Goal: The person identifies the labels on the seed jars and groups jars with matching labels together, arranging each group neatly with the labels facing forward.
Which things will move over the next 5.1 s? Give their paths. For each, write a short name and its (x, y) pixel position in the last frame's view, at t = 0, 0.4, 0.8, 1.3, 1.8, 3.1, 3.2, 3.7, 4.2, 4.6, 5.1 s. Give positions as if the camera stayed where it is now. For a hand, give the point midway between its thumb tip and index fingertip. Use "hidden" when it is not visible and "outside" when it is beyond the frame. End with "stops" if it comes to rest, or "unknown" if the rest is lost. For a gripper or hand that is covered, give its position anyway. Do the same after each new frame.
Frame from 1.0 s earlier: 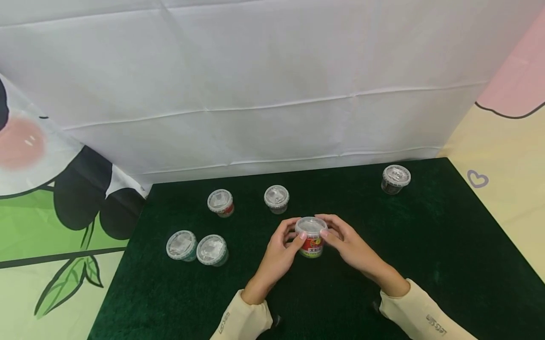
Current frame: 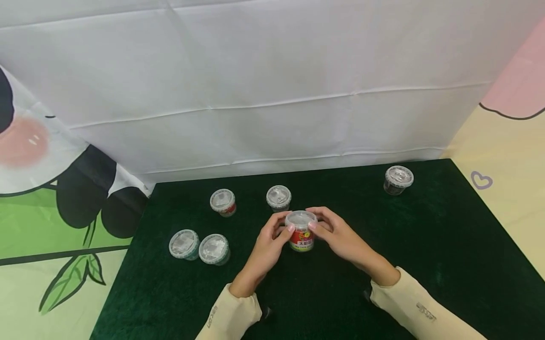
seed jar with red label: (301, 230) (298, 228) (292, 223) (274, 213) (252, 204) (211, 196) (208, 197) (198, 196) (192, 196) (193, 199) (197, 201)
left hand: (285, 218) (280, 214) (273, 210) (254, 201) (232, 193) (199, 192) (196, 192) (187, 192) (182, 194) (184, 198) (188, 200)
right hand: (300, 216) (296, 213) (291, 208) (272, 199) (250, 192) (206, 188) (203, 188) (193, 190) (189, 194) (196, 194) (201, 194)

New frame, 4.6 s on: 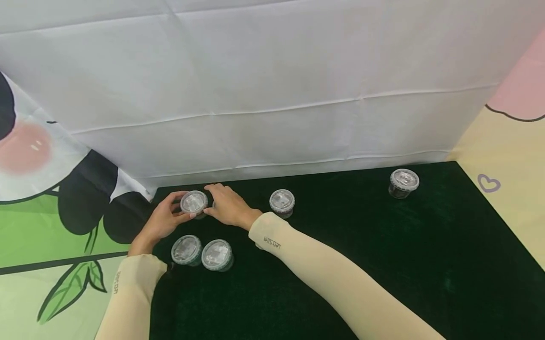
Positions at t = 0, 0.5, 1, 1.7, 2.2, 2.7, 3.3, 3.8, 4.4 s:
left hand: (186, 202) (190, 204) (188, 206) (182, 204) (174, 201) (190, 202) (228, 211) (252, 213) (274, 220)
right hand: (198, 198) (203, 199) (206, 199) (210, 197) (223, 193) (241, 193) (270, 194) (293, 197) (318, 201)

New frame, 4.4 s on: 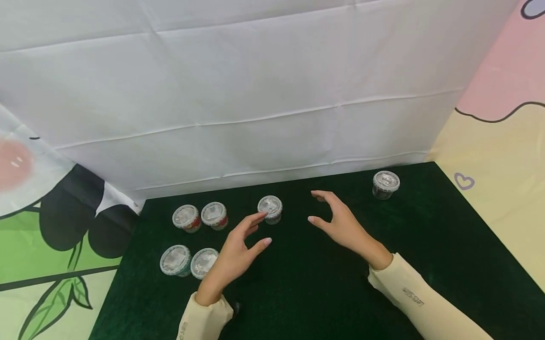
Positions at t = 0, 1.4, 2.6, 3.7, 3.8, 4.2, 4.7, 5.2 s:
left hand: (261, 225) (309, 229) (335, 219) unknown
right hand: (303, 204) (355, 205) (382, 203) (392, 191) (393, 189) (391, 186) (388, 182) (383, 183)

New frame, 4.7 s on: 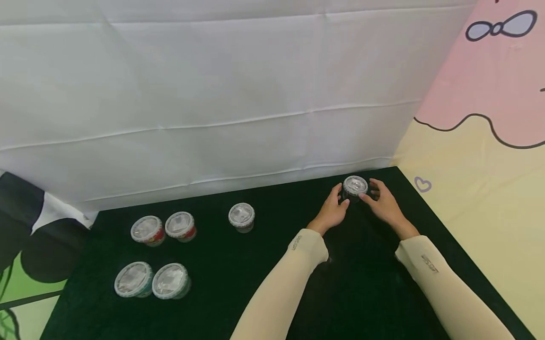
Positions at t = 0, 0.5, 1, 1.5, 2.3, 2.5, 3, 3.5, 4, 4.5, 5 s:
seed jar with purple label: (354, 189) (355, 188) (353, 189) (348, 198) (327, 223) (321, 229) (309, 243) (299, 252) (287, 252) (290, 254) (290, 258)
left hand: (337, 190) (338, 190) (336, 193) (331, 200) (310, 221) (304, 226) (295, 236) (287, 244) (276, 243) stops
right hand: (357, 186) (353, 187) (350, 188) (346, 195) (326, 216) (320, 222) (309, 234) (298, 243) (290, 244) stops

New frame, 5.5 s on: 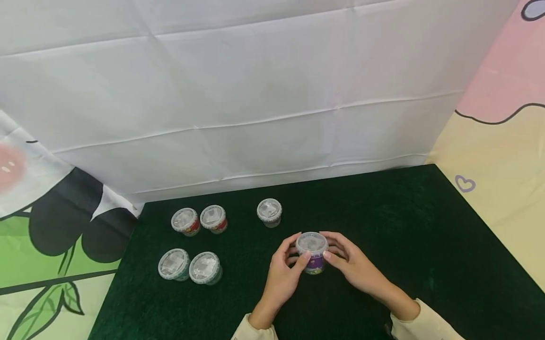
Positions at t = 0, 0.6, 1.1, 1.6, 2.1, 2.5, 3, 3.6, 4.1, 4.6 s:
right hand: (314, 241) (313, 241) (313, 241) (308, 241) (308, 241) (309, 240) (307, 240) (306, 239) (306, 240) (307, 232)

